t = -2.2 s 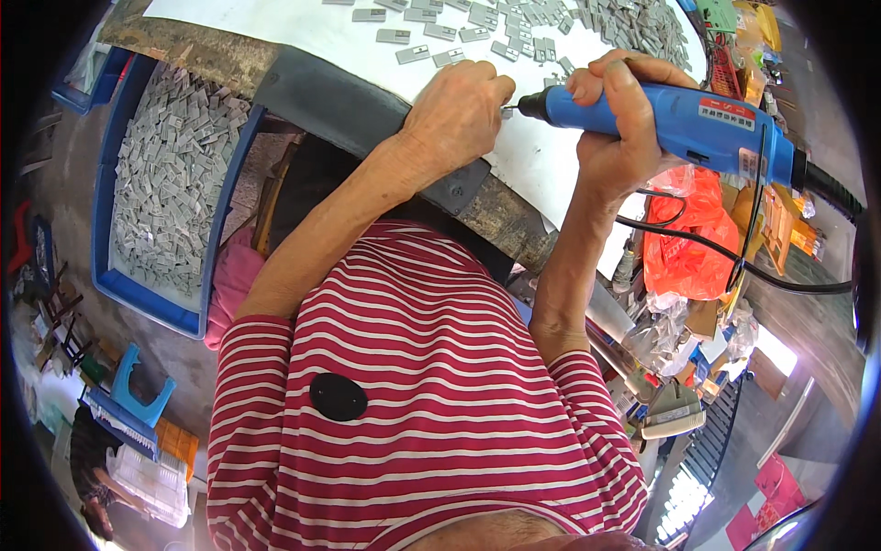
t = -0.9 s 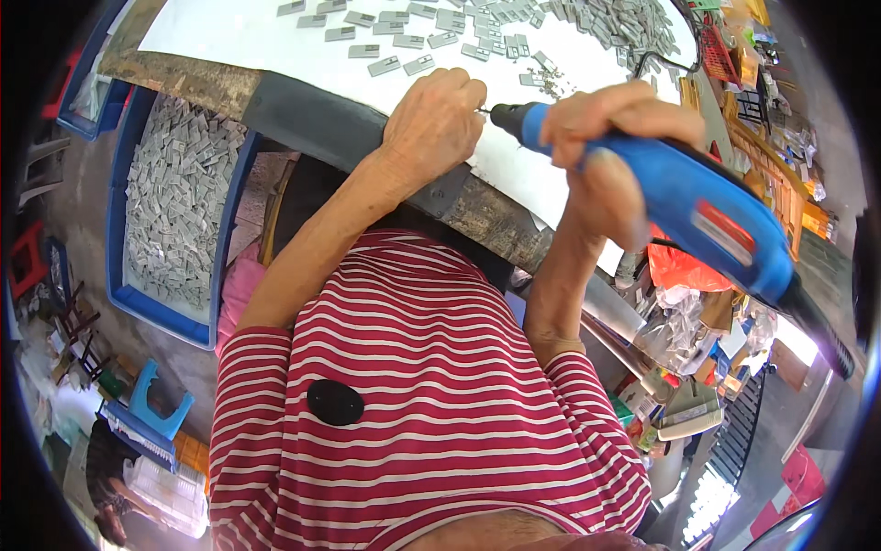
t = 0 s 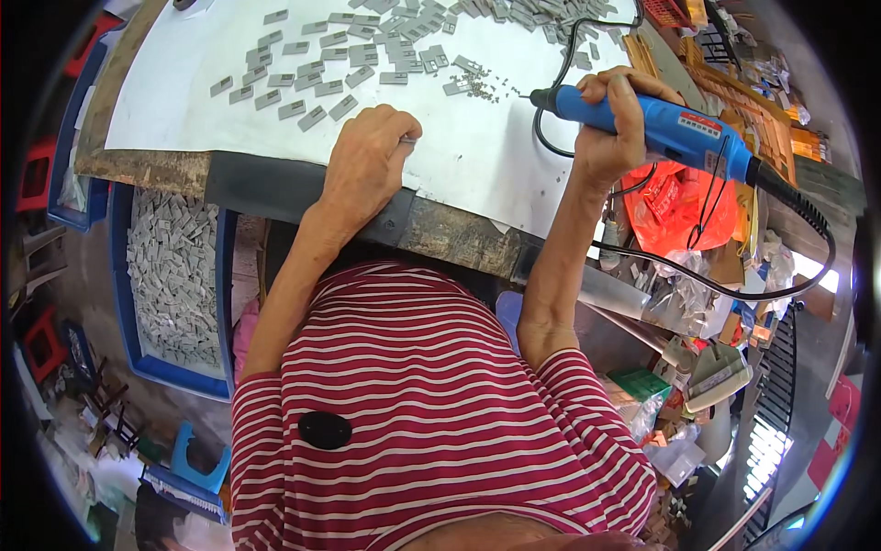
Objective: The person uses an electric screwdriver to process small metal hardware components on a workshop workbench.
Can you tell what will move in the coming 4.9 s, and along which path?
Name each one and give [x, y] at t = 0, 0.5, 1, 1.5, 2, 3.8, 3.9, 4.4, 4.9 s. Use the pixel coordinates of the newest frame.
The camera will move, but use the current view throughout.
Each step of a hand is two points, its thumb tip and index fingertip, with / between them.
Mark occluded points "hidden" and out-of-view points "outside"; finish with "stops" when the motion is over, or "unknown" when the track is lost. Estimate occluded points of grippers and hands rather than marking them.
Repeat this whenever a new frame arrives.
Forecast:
blue electric screwdriver: [652, 127] [643, 123] [630, 134] [604, 149] [599, 145] [607, 139] [607, 137] [608, 143] [572, 105]
small gray metal plate: [409, 139] [276, 153] hidden hidden hidden hidden hidden hidden hidden
small gray metal plate: [343, 107] [343, 107] [343, 107] [343, 107] [343, 107] [343, 107] [346, 107] [360, 107] [405, 127]
left hand: [408, 144]/[414, 133] [273, 158]/[270, 143] [170, 224]/[159, 211] [430, 141]/[422, 120] [428, 139]/[420, 133] [416, 137]/[415, 121] [387, 125]/[384, 108] [356, 113]/[355, 100] [397, 129]/[399, 116]
right hand: [620, 86]/[640, 78] [615, 83]/[639, 80] [621, 105]/[632, 84] [596, 123]/[620, 86] [589, 120]/[613, 78] [614, 126]/[628, 78] [611, 126]/[625, 78] [607, 123]/[623, 82] [546, 74]/[563, 44]

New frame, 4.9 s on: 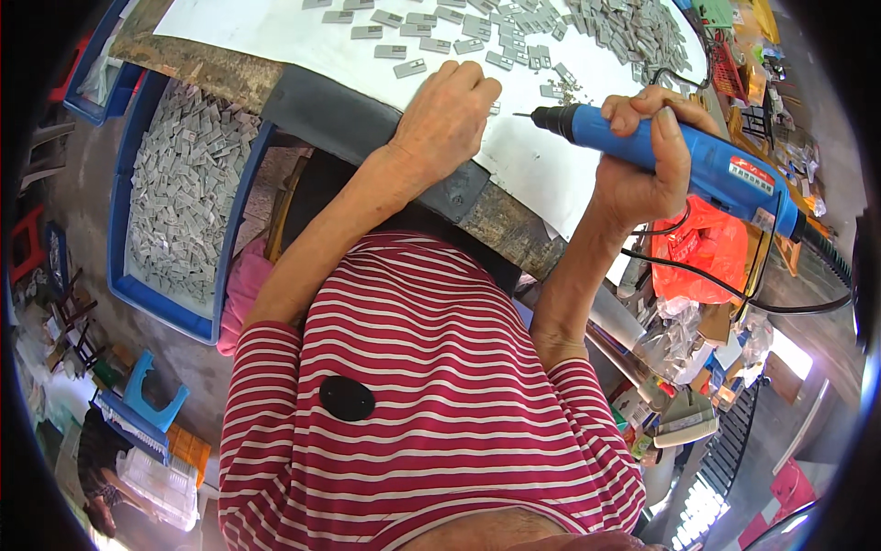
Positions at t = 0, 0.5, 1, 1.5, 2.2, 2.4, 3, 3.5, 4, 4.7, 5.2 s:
blue electric screwdriver: [677, 154] [663, 113] [655, 105] [648, 101] [637, 90] [632, 77] [641, 177] [649, 252] [715, 194] [705, 160] [710, 186]
small gray metal plate: [493, 110] [495, 113] [497, 113] [498, 112] [498, 111] [496, 112] hidden hidden [430, 85] hidden hidden
left hand: [481, 109]/[488, 97] [485, 109]/[489, 99] [488, 111]/[489, 102] [490, 109]/[489, 100] [484, 108]/[485, 101] [485, 108]/[483, 101] [489, 115]/[488, 111] [507, 143]/[506, 137] [420, 92]/[424, 79] [146, 151]/[142, 143] [480, 113]/[497, 97]
right hand: [668, 122]/[685, 102] [624, 68]/[644, 52] [606, 57]/[617, 40] [588, 55]/[605, 40] [551, 53]/[577, 32] [538, 53]/[576, 29] [540, 140]/[591, 110] [585, 228]/[636, 191] [699, 154]/[716, 151] [690, 119]/[702, 124] [704, 152]/[716, 144]

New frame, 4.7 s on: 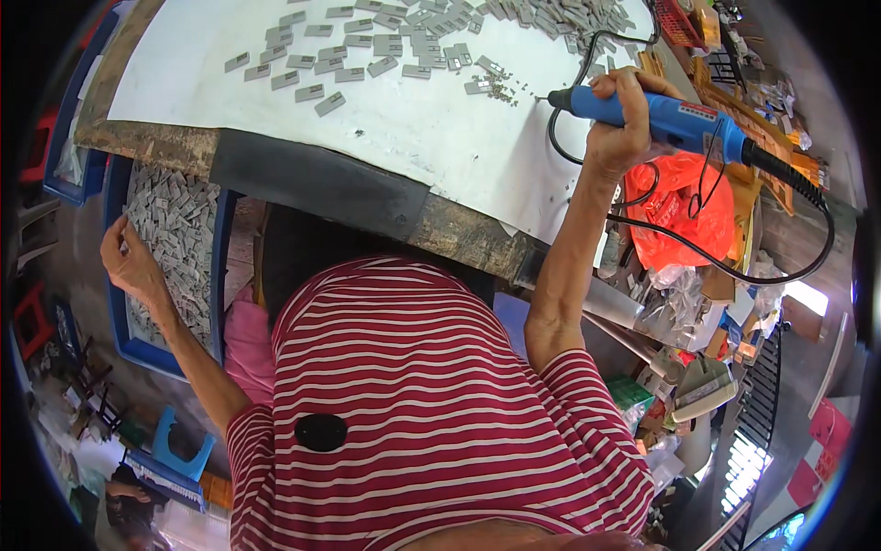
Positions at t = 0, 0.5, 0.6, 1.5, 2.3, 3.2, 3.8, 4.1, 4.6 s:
blue electric screwdriver: [655, 118] [662, 145] [651, 140] [630, 129] [630, 131] [627, 132] [629, 137] [629, 139] [616, 134]
left hand: [126, 222]/[121, 215] [403, 130]/[415, 110] [455, 130]/[465, 110] [458, 117]/[456, 106] [461, 121]/[456, 110] [460, 120]/[455, 111] [456, 122]/[454, 110] [388, 110]/[389, 95] [337, 99]/[339, 84]
right hand: [627, 77]/[644, 79] [647, 109]/[659, 97] [634, 106]/[647, 89] [618, 100]/[633, 81] [629, 107]/[638, 85] [621, 105]/[634, 81] [623, 108]/[634, 85] [632, 119]/[645, 89] [618, 114]/[626, 82]

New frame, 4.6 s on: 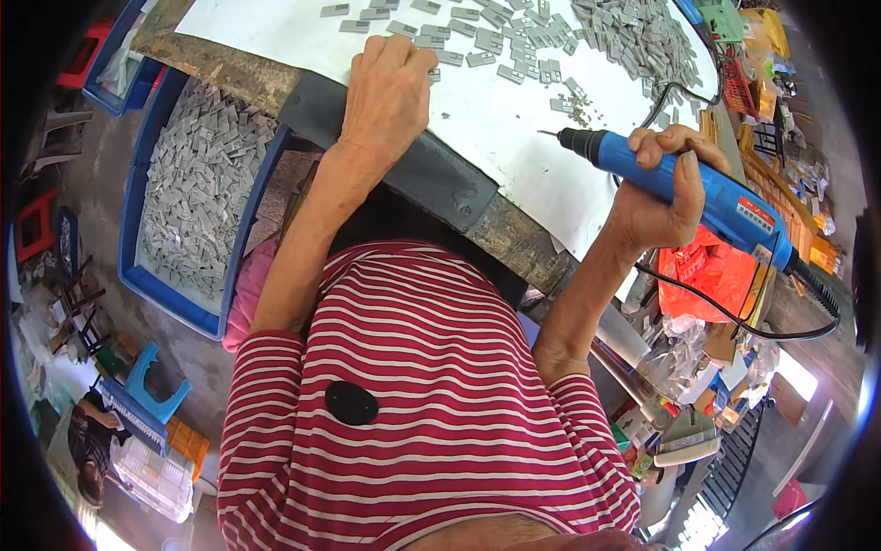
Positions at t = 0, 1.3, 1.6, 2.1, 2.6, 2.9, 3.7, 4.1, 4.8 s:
blue electric screwdriver: [686, 183] [653, 104] [647, 102] [640, 102] [645, 109] [644, 123] [666, 150] [670, 148] [681, 156]
small gray metal plate: [432, 76] [504, 117] [506, 116] [507, 116] [506, 114] [503, 115] [499, 114] hidden hidden
left hand: [426, 78]/[432, 64] [492, 107]/[497, 107] [496, 112]/[494, 103] [495, 113]/[495, 102] [496, 112]/[501, 100] [494, 110]/[499, 105] [500, 115]/[503, 102] stops
right hand: [691, 166]/[704, 141] [603, 64]/[616, 39] [591, 64]/[610, 41] [579, 65]/[600, 40] [591, 75]/[611, 47] [595, 88]/[617, 61] [643, 112]/[671, 93] [653, 114]/[675, 93] [696, 135]/[702, 111]

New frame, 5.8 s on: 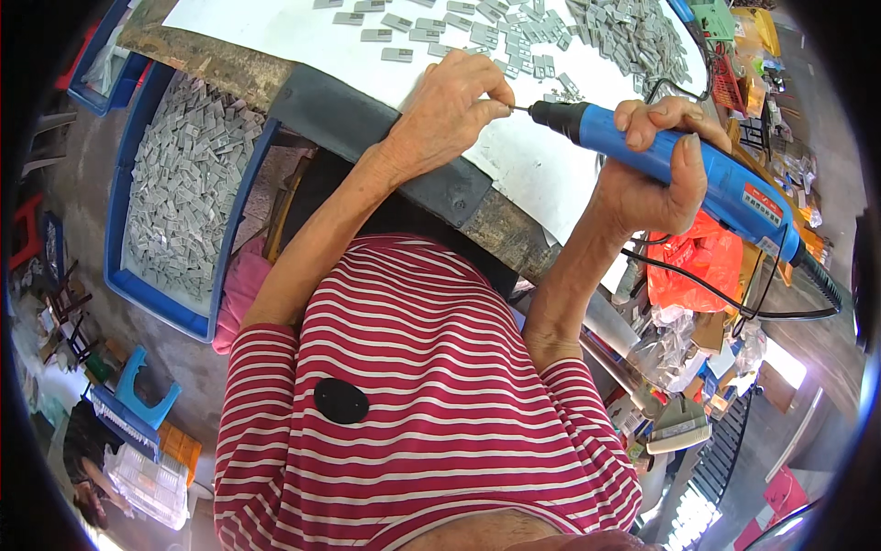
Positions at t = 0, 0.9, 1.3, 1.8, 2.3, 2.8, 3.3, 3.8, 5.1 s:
blue electric screwdriver: [677, 161] [663, 120] [657, 110] [649, 103] [644, 101] [629, 85] [633, 87] [641, 81] [663, 164]
left hand: [506, 112]/[506, 105] [489, 105]/[495, 95] [489, 105]/[496, 97] unknown
right hand: [692, 149]/[709, 123] [621, 74]/[633, 55] [606, 60]/[624, 45] [595, 57]/[612, 44] [582, 55]/[603, 37] [553, 51]/[564, 30] [551, 52]/[568, 41] [561, 55]/[579, 38] [637, 137]/[663, 116]

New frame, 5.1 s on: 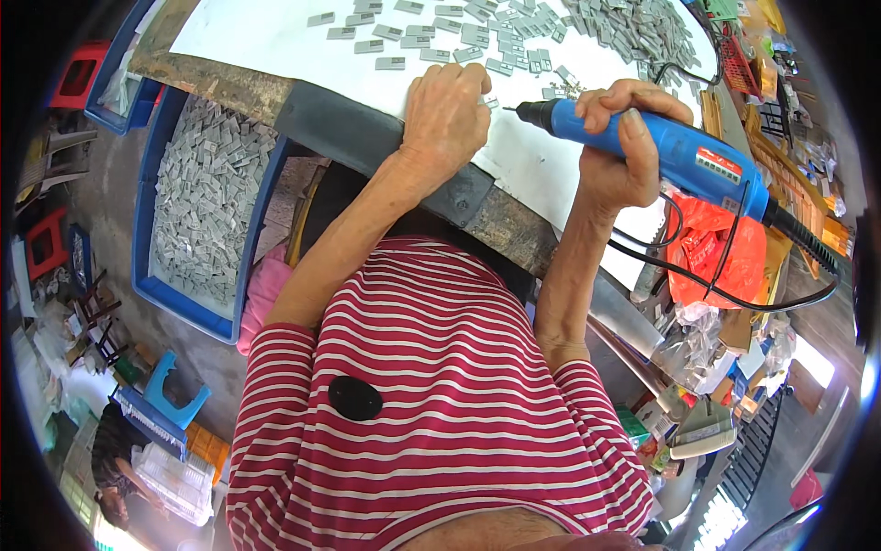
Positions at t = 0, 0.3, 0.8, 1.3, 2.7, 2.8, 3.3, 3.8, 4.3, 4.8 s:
blue electric screwdriver: [655, 143] [665, 150] [668, 155] [661, 149] [654, 141] [654, 141] [646, 139] [640, 134] stops
small gray metal plate: [490, 103] [490, 103] [483, 104] [491, 73] [498, 87] [499, 87] [504, 108] [502, 99] stops
left hand: [479, 103]/[479, 91] [477, 104]/[476, 92] [475, 109]/[476, 91] [494, 83]/[492, 72] [495, 92]/[499, 75] [494, 91]/[501, 76] [493, 102]/[514, 96] [492, 100]/[509, 85] stops
right hand: [624, 117]/[650, 92] [658, 134]/[674, 109] [671, 138]/[682, 113] [691, 150]/[694, 122] [677, 135]/[677, 108] [677, 135]/[677, 108] [673, 132]/[669, 101] [666, 128]/[658, 94] [662, 127]/[659, 96] [664, 126]/[653, 91]

